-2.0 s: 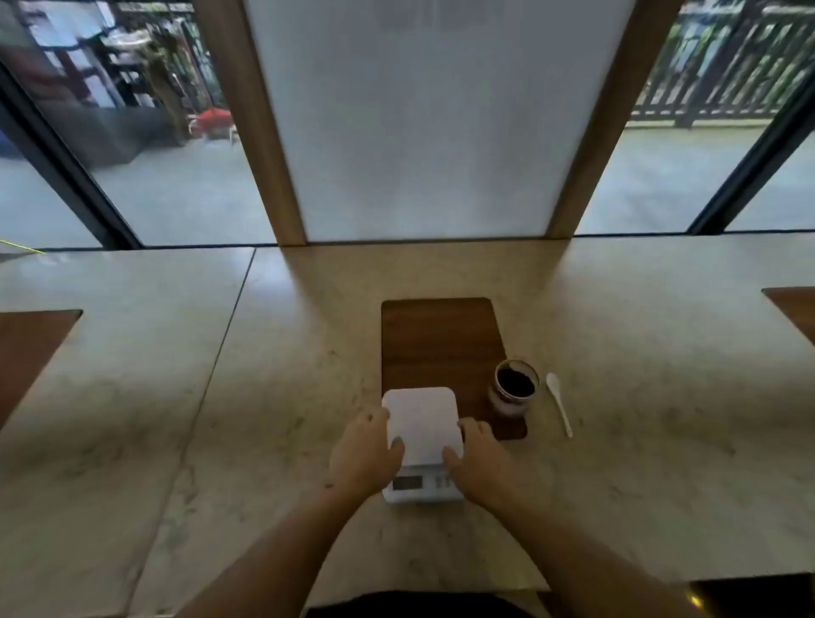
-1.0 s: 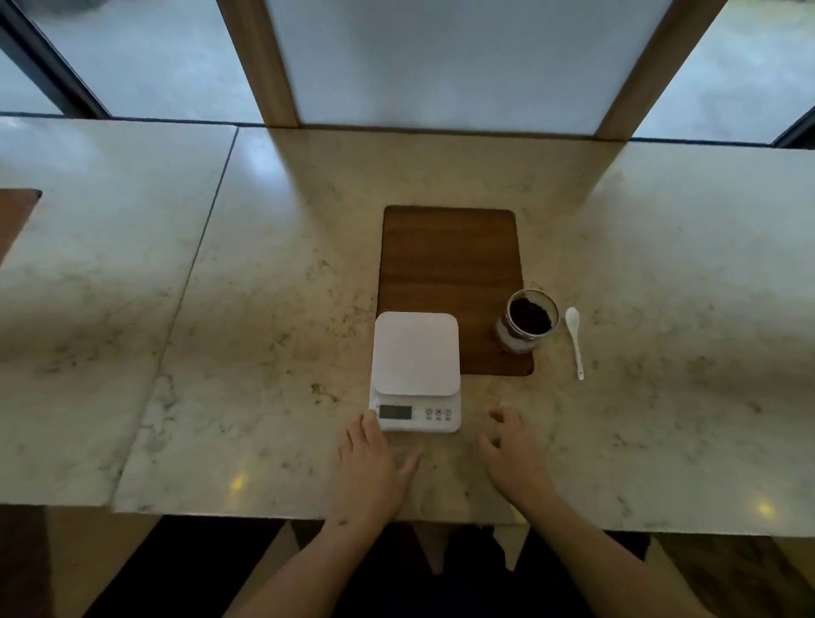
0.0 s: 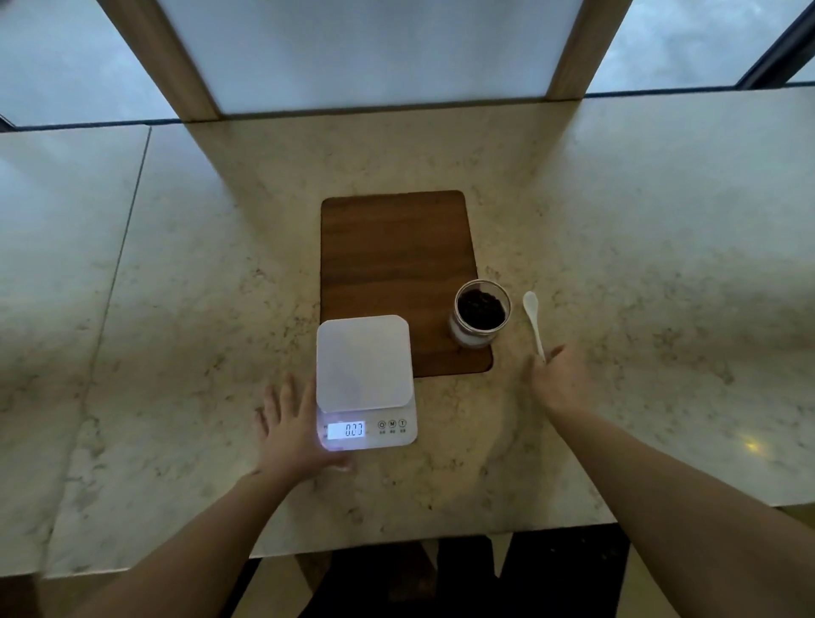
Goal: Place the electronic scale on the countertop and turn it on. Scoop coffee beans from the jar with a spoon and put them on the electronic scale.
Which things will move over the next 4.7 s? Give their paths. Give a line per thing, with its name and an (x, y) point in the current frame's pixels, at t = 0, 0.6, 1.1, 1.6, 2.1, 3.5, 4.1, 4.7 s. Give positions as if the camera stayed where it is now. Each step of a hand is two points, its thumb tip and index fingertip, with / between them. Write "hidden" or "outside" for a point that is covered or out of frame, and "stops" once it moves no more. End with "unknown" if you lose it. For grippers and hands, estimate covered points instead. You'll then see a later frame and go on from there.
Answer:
small white spoon: (535, 322) (529, 337) (523, 312) (504, 305) (504, 303) (495, 315) stops
left hand: (363, 452)/(306, 371) (361, 460)/(312, 373) (361, 458)/(307, 372) (373, 437)/(313, 369) (380, 433)/(317, 368) (375, 458)/(309, 368) stops
right hand: (537, 356)/(549, 360) (517, 358)/(515, 366) (534, 346)/(514, 360) (531, 311)/(523, 327) (524, 306)/(520, 318) (510, 319)/(504, 346) (510, 323)/(501, 342) (514, 325)/(501, 342)

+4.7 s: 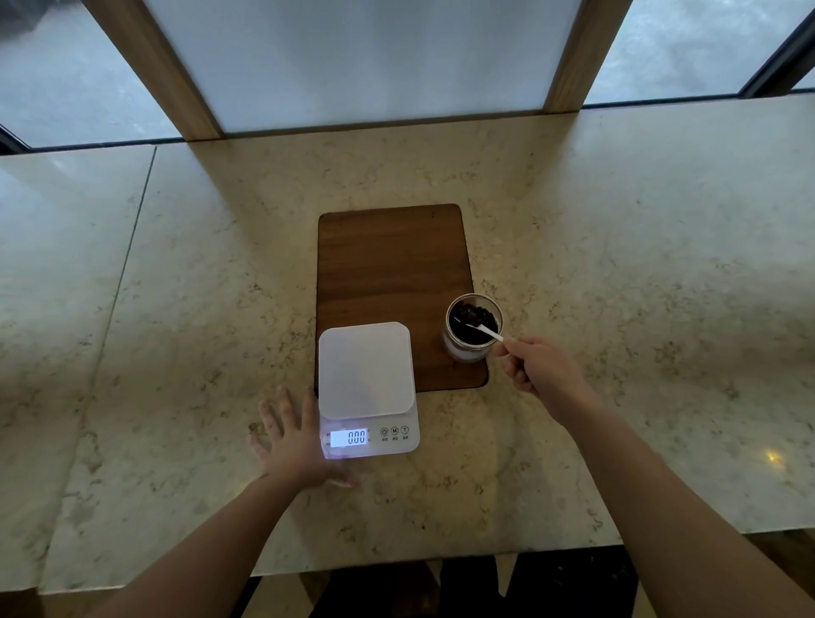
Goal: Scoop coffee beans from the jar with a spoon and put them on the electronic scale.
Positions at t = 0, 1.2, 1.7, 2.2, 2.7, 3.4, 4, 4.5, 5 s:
small white spoon: (485, 330) (486, 329) (453, 330) (404, 356) (387, 366) (389, 365) (389, 365) (412, 355) (436, 345)
spoonful of coffee beans: (466, 315) (468, 313) (433, 315) (383, 344) (369, 355) (369, 356) (365, 363) stops
right hand: (508, 341)/(494, 358) (514, 344)/(500, 361) (484, 342)/(470, 362) (431, 362)/(419, 385) (414, 373)/(404, 395) (416, 377)/(407, 393) (416, 390)/(422, 400) (434, 389)/(416, 405) (463, 374)/(445, 387)

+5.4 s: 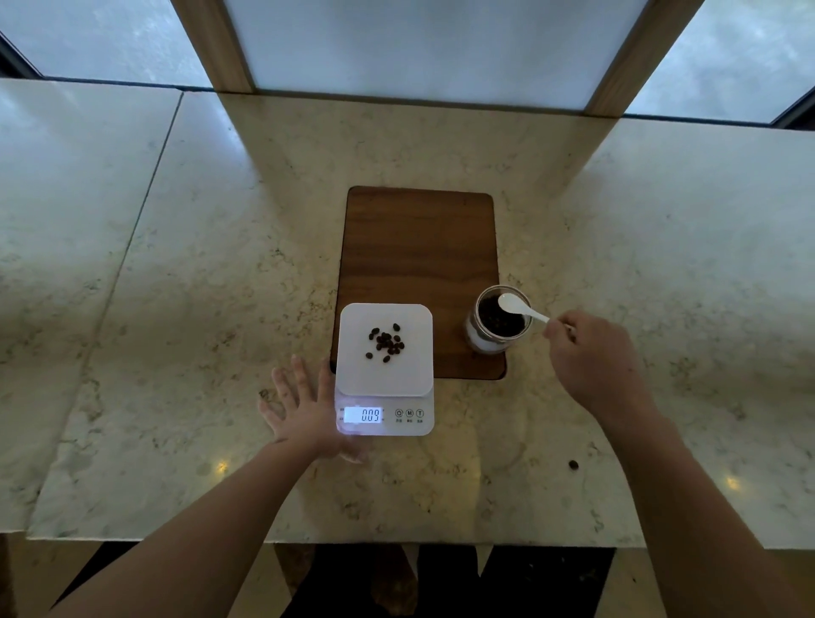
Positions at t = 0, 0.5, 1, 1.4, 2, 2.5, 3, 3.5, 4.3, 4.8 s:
small white spoon: (526, 311) (523, 305) (519, 317) (516, 320) stops
right hand: (557, 321)/(552, 344) (538, 305)/(541, 330) (542, 319)/(532, 335) (538, 319)/(527, 333) (538, 328)/(529, 335) (540, 334)/(527, 337) (542, 334)/(529, 338) (548, 323)/(534, 334) (541, 324)/(529, 334) (542, 333)/(530, 339)

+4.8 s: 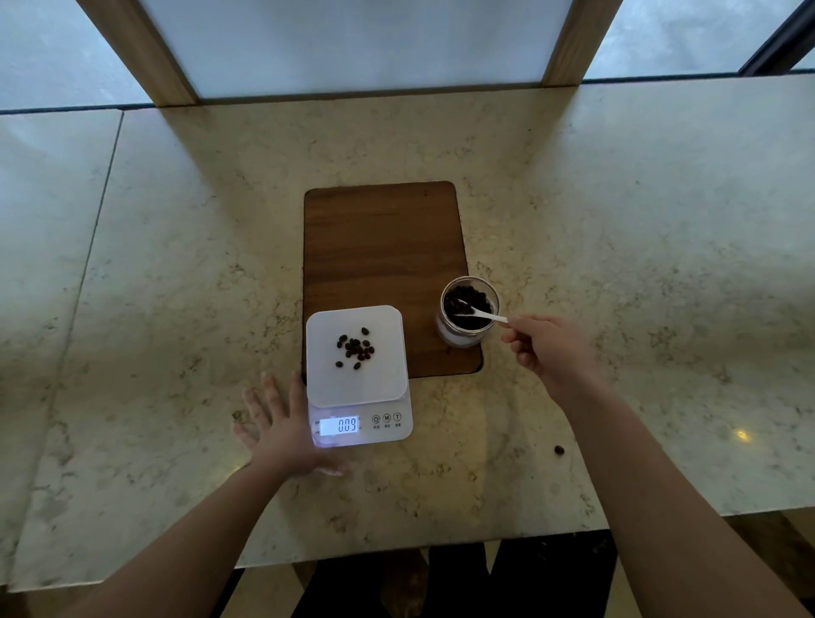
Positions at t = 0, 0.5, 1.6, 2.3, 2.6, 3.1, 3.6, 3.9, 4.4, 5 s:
small white spoon: (483, 315) (487, 314) (478, 299) (434, 315) (416, 326) (398, 343) (397, 343) (390, 342) (373, 345) (394, 337)
spoonful of coffee beans: hidden (463, 301) (453, 288) (413, 306) (395, 317) (379, 334) (377, 335) (366, 339) (359, 342) (359, 342)
right hand: (512, 322)/(499, 329) (516, 323)/(503, 329) (511, 310)/(500, 315) (467, 321)/(459, 329) (449, 330)/(436, 337) (427, 350)/(419, 356) (427, 345)/(414, 351) (420, 346)/(406, 351) (403, 362)/(398, 348) (425, 355)/(416, 348)

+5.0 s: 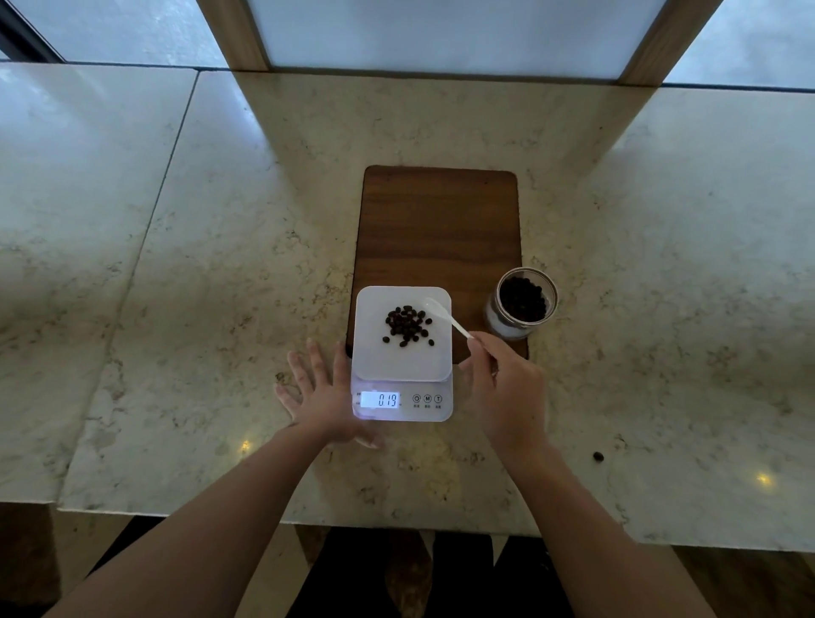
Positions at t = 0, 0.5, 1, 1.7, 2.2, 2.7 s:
small white spoon: (450, 319) (498, 366) (571, 360) (562, 325) stops
right hand: (480, 340)/(469, 333) (513, 402)/(497, 403) (578, 391)/(572, 392) (563, 347)/(568, 354) (559, 354)/(561, 362) (558, 349)/(561, 357)

